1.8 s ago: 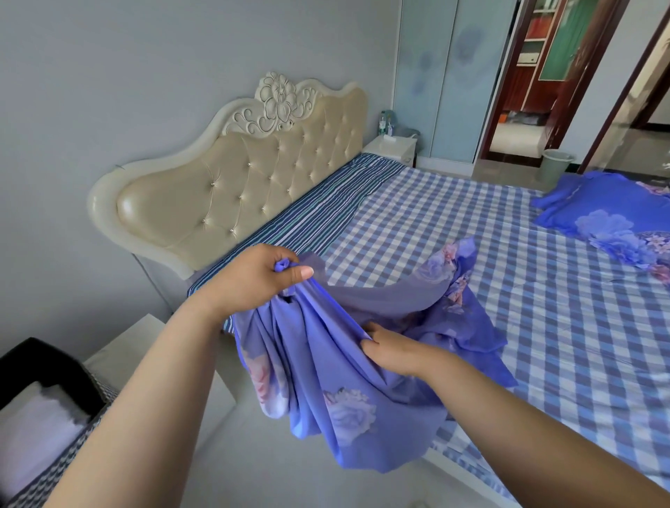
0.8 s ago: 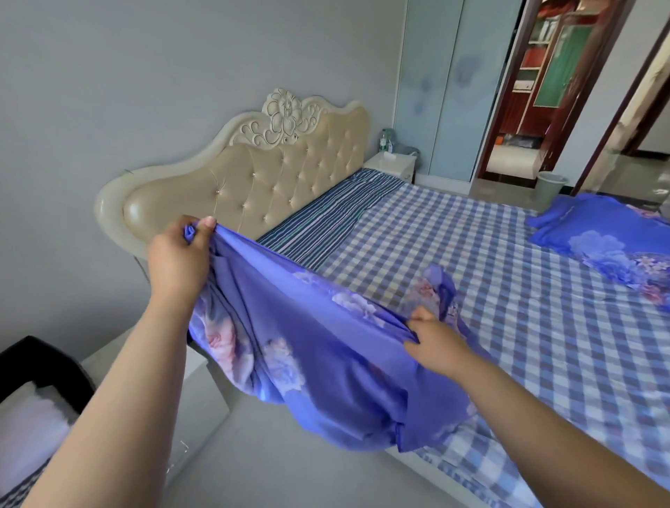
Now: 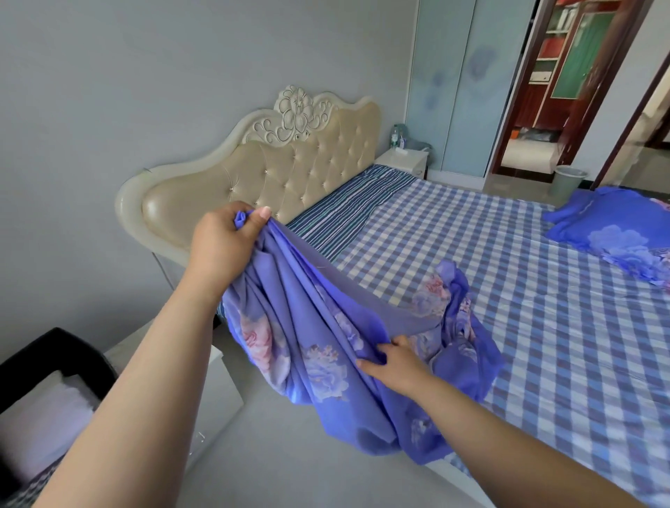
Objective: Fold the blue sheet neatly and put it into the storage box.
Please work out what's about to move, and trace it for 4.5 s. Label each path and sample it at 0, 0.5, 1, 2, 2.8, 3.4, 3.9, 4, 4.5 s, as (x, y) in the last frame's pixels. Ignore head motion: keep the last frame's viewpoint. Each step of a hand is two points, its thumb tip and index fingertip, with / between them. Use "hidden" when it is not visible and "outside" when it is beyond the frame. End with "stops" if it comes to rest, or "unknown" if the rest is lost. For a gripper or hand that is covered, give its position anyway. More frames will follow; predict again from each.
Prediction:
blue floral sheet: (351, 346) (342, 346) (346, 349) (344, 344) (352, 347) (349, 348) (347, 345) (347, 345) (335, 333)
left hand: (264, 206)/(260, 226) (283, 214)/(274, 240) (249, 216)/(242, 241) (257, 218)/(245, 246) (258, 224)/(247, 249) (260, 227)/(248, 254) (265, 228)/(252, 254) (265, 230)/(252, 255) (199, 191)/(200, 216)
right hand: (358, 360)/(375, 355) (359, 322)/(374, 328) (414, 336)/(415, 338) (377, 370)/(380, 375) (387, 379)/(383, 372) (366, 376)/(361, 357) (363, 376)/(352, 347) (362, 374)/(355, 349) (367, 375)/(368, 367)

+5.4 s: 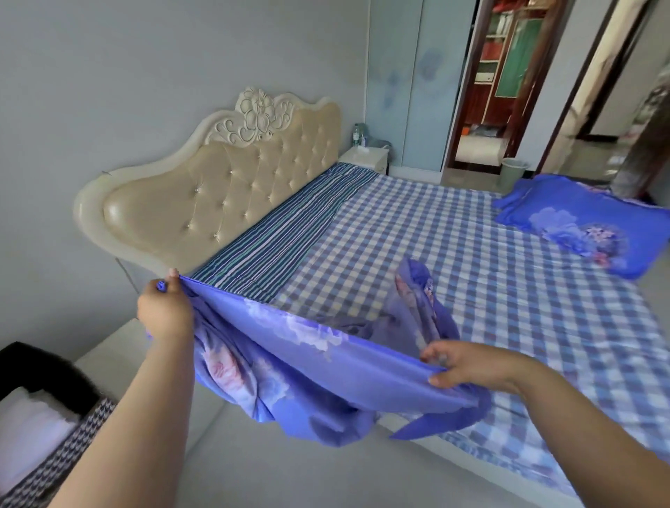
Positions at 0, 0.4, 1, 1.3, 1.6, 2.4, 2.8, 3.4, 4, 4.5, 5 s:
blue floral sheet: (325, 361) (427, 452) outside outside outside outside outside outside outside outside outside
left hand: (169, 269)/(176, 296) (284, 295)/(285, 328) (523, 419)/(489, 429) (357, 295)/(336, 316) (275, 285)/(262, 314) outside outside outside outside (483, 435)/(441, 476) (461, 321)/(439, 388)
right hand: (424, 379)/(427, 371) outside outside outside outside outside outside outside outside outside outside

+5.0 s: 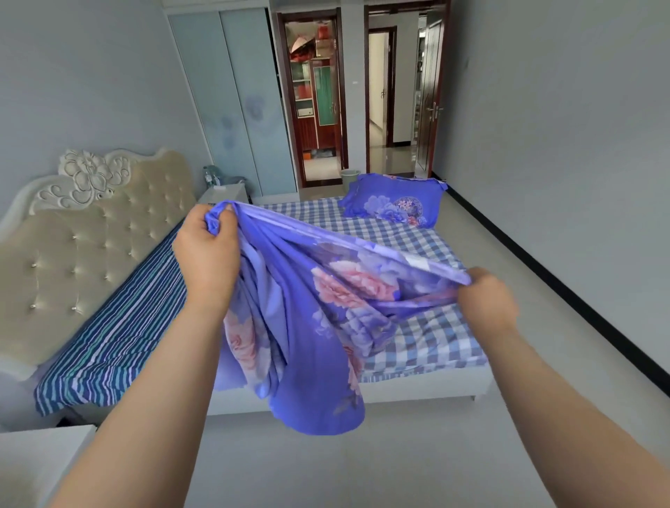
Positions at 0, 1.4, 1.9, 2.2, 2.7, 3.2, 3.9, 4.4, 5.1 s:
blue floral sheet: (314, 309) (340, 376) (349, 384) (351, 365) (340, 347) (339, 350) (351, 349) (377, 365) (620, 441)
left hand: (223, 210)/(219, 234) (355, 274)/(334, 283) (368, 284)/(346, 293) (348, 253)/(329, 270) (299, 229)/(285, 248) (332, 218)/(321, 238) (255, 240)/(249, 263) (313, 315)/(297, 328) outside
right hand: (474, 286)/(466, 283) (370, 324)/(371, 314) (389, 321)/(391, 325) (411, 352)/(422, 367) (432, 380)/(420, 392) (355, 383)/(361, 369) (465, 330)/(460, 341) (548, 278)/(547, 289) outside

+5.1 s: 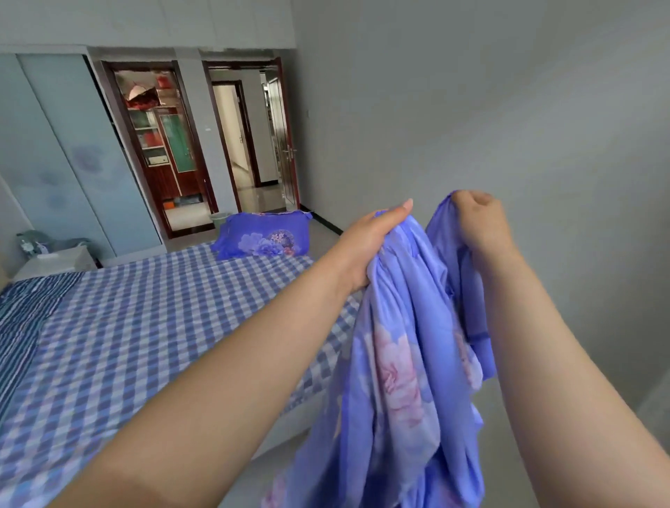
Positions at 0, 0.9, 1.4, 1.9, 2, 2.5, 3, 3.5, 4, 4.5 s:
blue floral sheet: (403, 367) (291, 342) (267, 346) (268, 363) (268, 368) (276, 385) (264, 371) (263, 369) (259, 371) (261, 382)
left hand: (407, 211)/(404, 230) (195, 207)/(176, 225) (168, 221)/(150, 243) (135, 248)/(126, 266) (129, 259)/(119, 265) (271, 283)/(273, 264) (242, 257)/(223, 276) (243, 258)/(224, 275) (247, 276)/(218, 286) (249, 290)/(216, 300)
right hand: (452, 200)/(463, 209) (413, 238)/(414, 244) (392, 250)/(402, 253) (364, 260)/(366, 261) (358, 259)/(367, 265) (251, 267)/(258, 269) (303, 287)/(290, 257) (314, 275)/(323, 268) (322, 250)/(330, 256) (311, 235)/(315, 237)

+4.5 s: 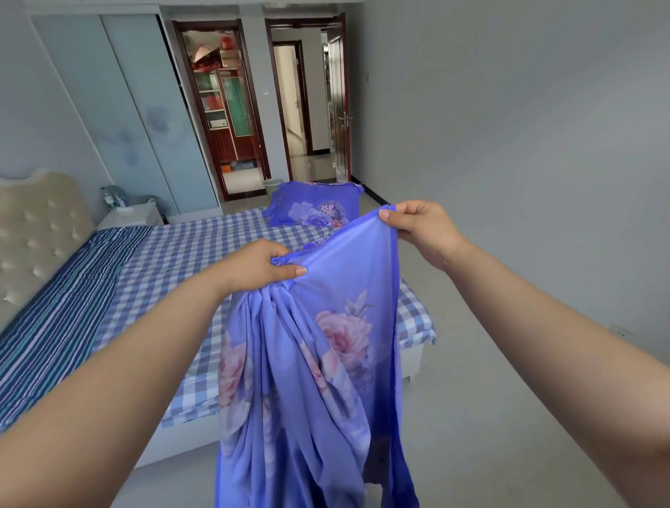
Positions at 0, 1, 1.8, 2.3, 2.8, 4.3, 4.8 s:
blue floral sheet: (312, 367) (314, 346) (326, 376) (339, 382) (362, 389) (314, 371) (335, 391)
left hand: (305, 269)/(272, 276) (295, 239)/(273, 239) (322, 262)/(311, 272) (291, 267)/(288, 269) (331, 286)/(335, 292) (297, 267)/(299, 274) (327, 297)/(316, 300)
right hand: (377, 216)/(381, 219) (370, 217)/(351, 198) (336, 281)/(337, 273) (387, 333)/(385, 336) (349, 291)/(354, 280) (360, 301)/(365, 288) (324, 281)/(331, 285)

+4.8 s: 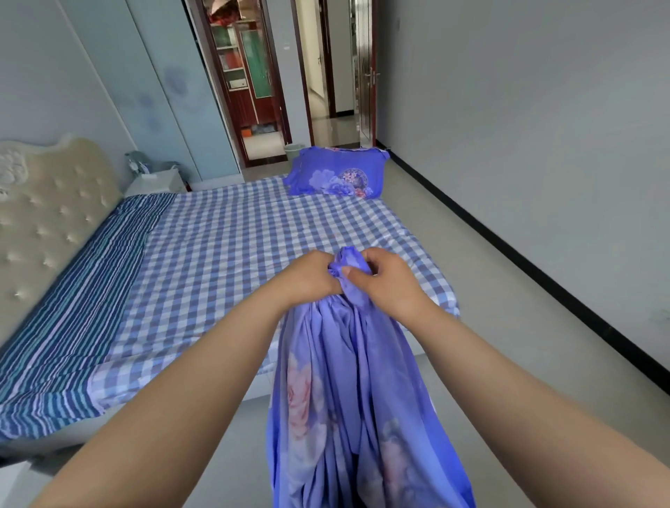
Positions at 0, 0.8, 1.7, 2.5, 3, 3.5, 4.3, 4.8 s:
blue floral sheet: (354, 388) (360, 385) (314, 355) (316, 361) (325, 364) (328, 343) (345, 363) (350, 351)
left hand: (348, 283)/(335, 287) (363, 284)/(352, 286) (304, 221)/(305, 223) (291, 156)/(295, 175) (314, 172)/(315, 185) (278, 186)/(301, 225) (327, 210)/(346, 209) (327, 198)/(338, 203)
right hand: (345, 266)/(352, 271) (370, 267)/(381, 269) (359, 185)/(357, 183) (288, 250)/(285, 245) (287, 236)/(292, 242) (318, 215)/(325, 219) (317, 199)/(333, 201) (331, 191)/(345, 190)

